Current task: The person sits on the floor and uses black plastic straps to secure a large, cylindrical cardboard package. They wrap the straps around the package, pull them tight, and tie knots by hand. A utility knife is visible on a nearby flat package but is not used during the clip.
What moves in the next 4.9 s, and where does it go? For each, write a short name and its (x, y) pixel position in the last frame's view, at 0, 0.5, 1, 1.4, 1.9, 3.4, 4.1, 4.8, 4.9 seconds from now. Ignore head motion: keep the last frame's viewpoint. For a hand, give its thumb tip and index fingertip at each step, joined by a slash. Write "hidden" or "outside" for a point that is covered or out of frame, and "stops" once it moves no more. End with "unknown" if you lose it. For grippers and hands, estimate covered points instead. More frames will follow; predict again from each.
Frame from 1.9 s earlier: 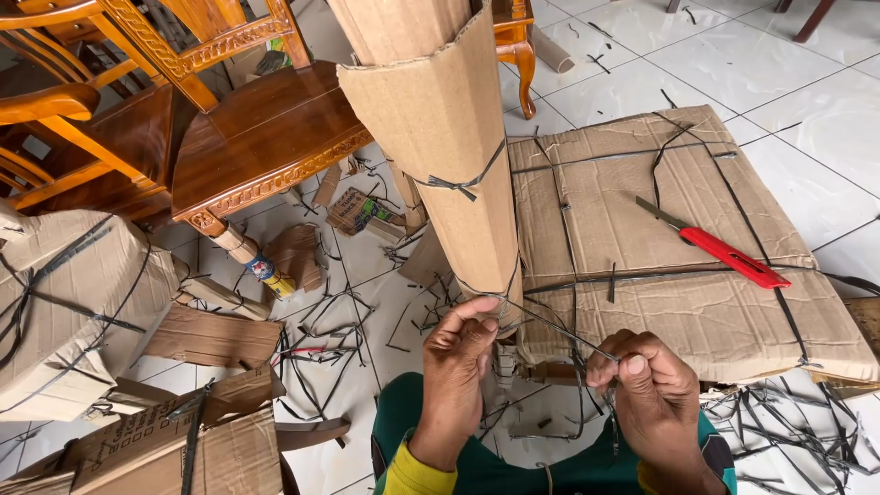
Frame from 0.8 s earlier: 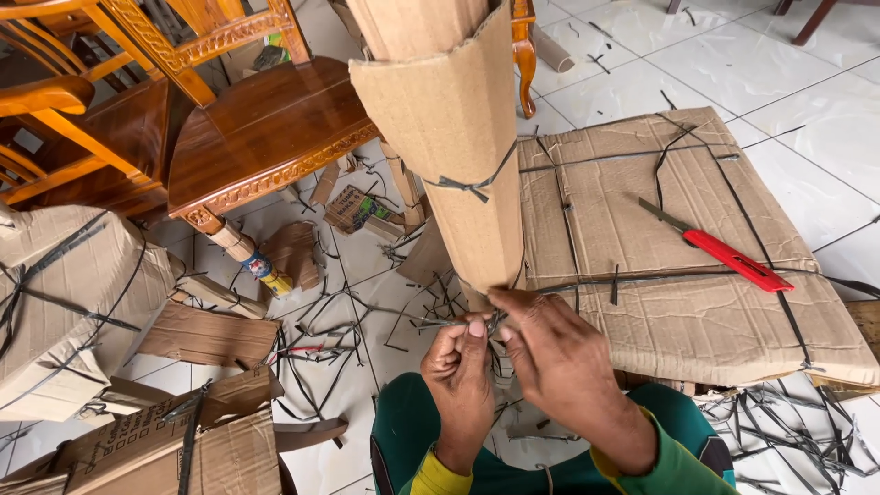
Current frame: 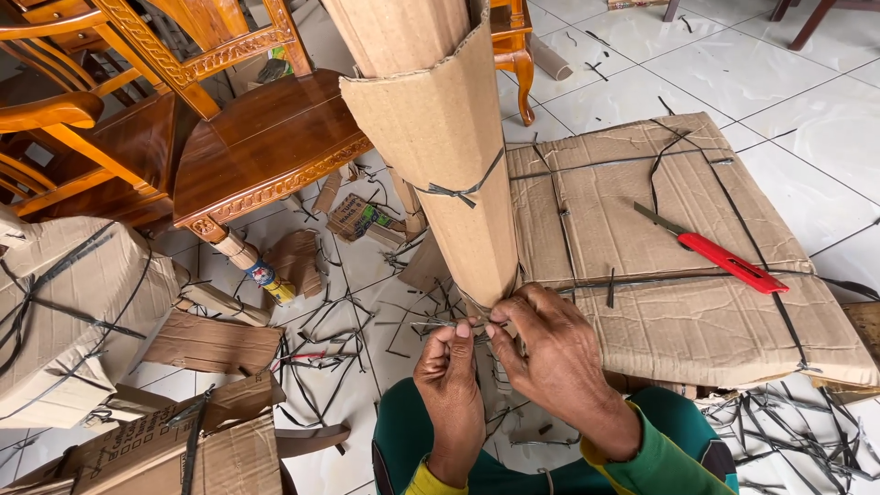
black plastic strap: (476, 323) (478, 327) (488, 319) (483, 308) (486, 319) (488, 341) (502, 303) (505, 307) (505, 300)
left hand: (463, 329)/(475, 336) (466, 335)/(475, 342) (480, 327)/(481, 329) (465, 323)/(474, 320) (471, 309)/(471, 315) (477, 359)/(479, 359) (432, 301)/(444, 312) (441, 335)/(455, 339) (455, 330)/(474, 335)
right hand: (494, 326)/(502, 321) (491, 331)/(492, 324) (494, 329)/(505, 317) (497, 323)/(499, 317) (499, 320)/(506, 314) (513, 340)/(503, 345) (580, 278)/(577, 297) (601, 337)/(577, 313) (612, 305)/(600, 298)

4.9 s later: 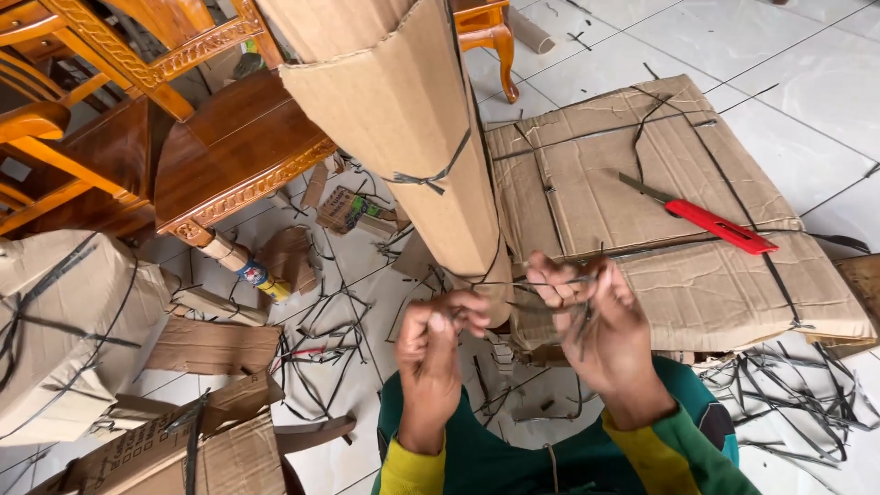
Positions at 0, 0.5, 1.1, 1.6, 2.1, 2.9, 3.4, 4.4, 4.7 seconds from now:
black plastic strap: (488, 283) (481, 281) (480, 296) (482, 284) (487, 298) stops
left hand: (439, 318)/(459, 321) (434, 293)/(457, 319) (432, 294)/(456, 312) (430, 296)/(449, 315) (492, 331)/(505, 360) (502, 328)/(504, 327) (481, 321)/(476, 310) (482, 328)/(450, 307) (484, 323)/(451, 307)
right hand: (598, 281)/(585, 275) (550, 172)/(552, 196) (577, 381)/(542, 394) (608, 216)/(615, 232) (557, 353)/(537, 349) (515, 344)/(489, 313) (518, 338)/(490, 297) (504, 325)/(501, 335) (502, 310)/(498, 317)

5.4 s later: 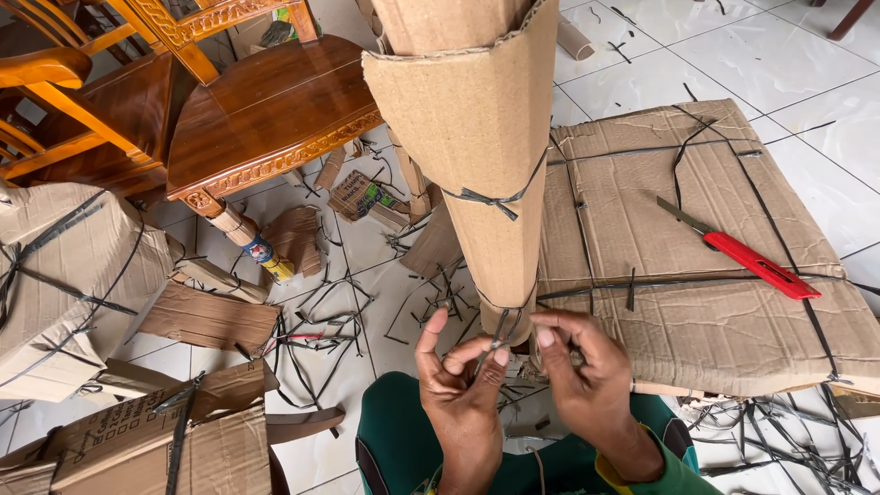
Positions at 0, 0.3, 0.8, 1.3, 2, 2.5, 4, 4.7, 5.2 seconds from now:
red utility knife: (738, 252) (738, 252) (738, 252) (738, 252) (737, 250) (738, 281) (744, 269) (753, 276) (754, 277)
black plastic strap: (506, 325) (512, 329) (517, 308) (516, 311) (513, 315) (508, 313) stops
left hand: (504, 353)/(443, 314) (519, 359)/(445, 311) (477, 343)/(485, 349) (465, 318)/(479, 332) (516, 336)/(523, 346) (501, 341)/(509, 347) (589, 394)/(582, 386) (578, 472)/(559, 461) (577, 356)/(572, 349)
right hand: (540, 337)/(534, 319) (515, 356)/(513, 328) (584, 290)/(574, 296) (585, 282)/(579, 292) (721, 260)/(758, 230) (740, 298)/(716, 291) (741, 288)/(767, 272) (744, 289)/(769, 277) (746, 293)/(773, 279)

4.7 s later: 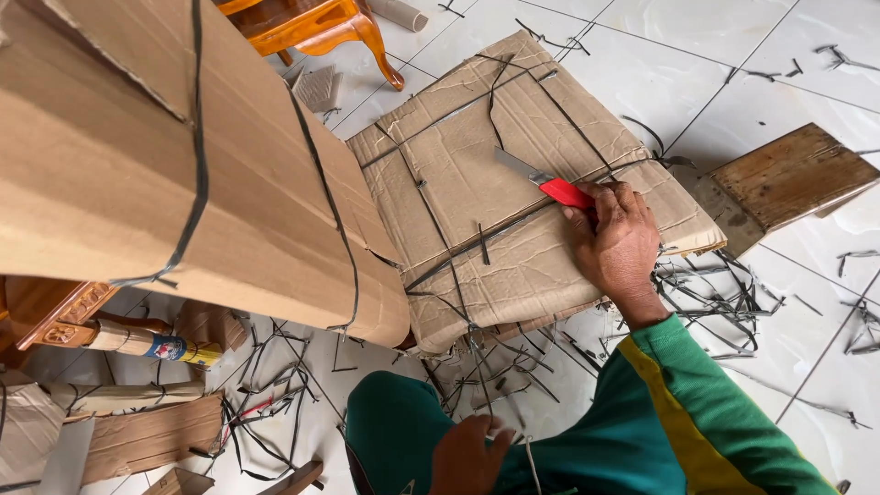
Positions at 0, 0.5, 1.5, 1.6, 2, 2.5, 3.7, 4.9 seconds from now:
red utility knife: (567, 194) (569, 194) (563, 195) (563, 194) (562, 195) (565, 196) (527, 381) (540, 215)
left hand: (511, 426)/(498, 422) (458, 328)/(452, 324) (512, 427)/(514, 422) (468, 422)/(471, 417) (348, 449)/(350, 459) (390, 487)/outside (473, 364)/(477, 372) (392, 379)/(331, 370)
right hand: (567, 208)/(583, 187) (570, 210)/(588, 187) (570, 211)/(586, 191) (568, 212)/(585, 190) (568, 211)/(583, 192) (570, 213)/(586, 192) (539, 392)/(519, 384) (547, 234)/(563, 210)

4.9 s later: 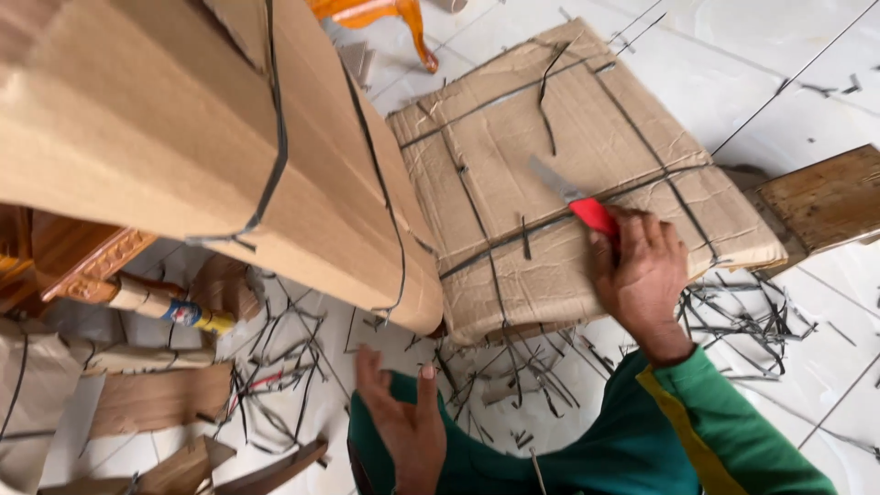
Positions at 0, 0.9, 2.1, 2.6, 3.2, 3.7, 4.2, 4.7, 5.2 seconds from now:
cardboard-wrapped chair: (413, 190) (381, 158) (395, 174) (390, 178) (386, 184) (383, 174) stops
red utility knife: (591, 213) (525, 237) stops
long black plastic strap: hidden hidden hidden hidden (699, 342) (638, 355) (471, 371) (356, 355) (362, 343)
knotted black plastic strap: hidden hidden hidden hidden hidden (674, 308) (506, 362) (404, 307) (386, 297)
left hand: (424, 364)/(360, 349) (352, 250)/(317, 230) (382, 286)/(357, 287) (376, 283)/(350, 283) (375, 281)/(346, 275) (404, 295)/(360, 307) (462, 360)/(477, 356) (354, 349)/(369, 343) (355, 335)/(373, 322)
right hand: (596, 233)/(613, 210) (623, 249)/(651, 220) (665, 272)/(697, 241) (755, 289)/(737, 286) (711, 354)/(704, 361) (629, 394)/(618, 401) (519, 406)/(512, 401) (616, 340)/(611, 309) (453, 460)/(432, 423)

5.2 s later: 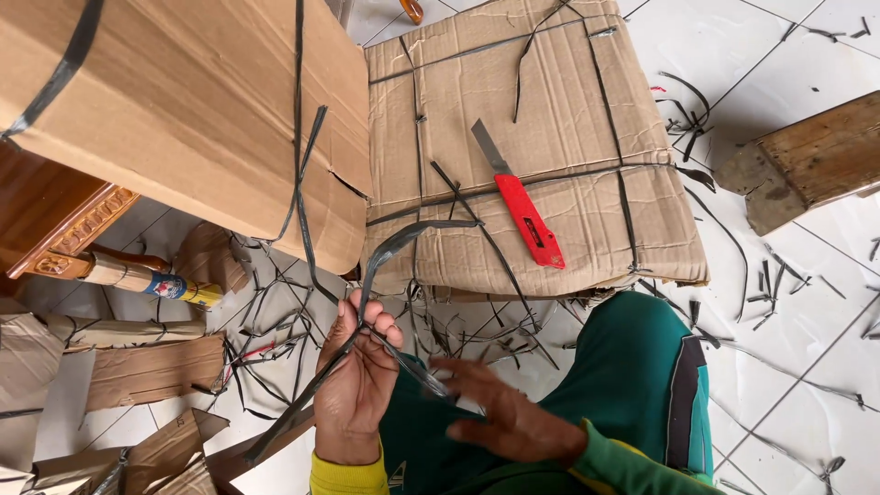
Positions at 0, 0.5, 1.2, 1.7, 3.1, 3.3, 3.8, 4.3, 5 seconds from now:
long black plastic strap: (351, 316) (289, 327) (363, 343) (408, 330) (383, 395) (322, 365) (314, 342) (325, 362) (515, 284)
knotted black plastic strap: (374, 268) (272, 280) (353, 301) (450, 284) (747, 241) (737, 177) hidden hidden hidden
left hand: (343, 309)/(361, 294) (259, 319)/(275, 294) (341, 327)/(380, 316) (432, 330)/(444, 360) (368, 330)/(385, 343) (294, 343)/(318, 348) (299, 334)/(313, 335) (303, 324)/(315, 325) (477, 386)/(486, 377)
right hand: (449, 431)/(427, 395) (615, 340)/(604, 350) (622, 351)/(611, 323) (477, 357)/(471, 325) (770, 248)/(759, 250) (778, 265)/(759, 248) (439, 430)/(424, 429) (437, 391)/(434, 387) (515, 305)/(503, 325)

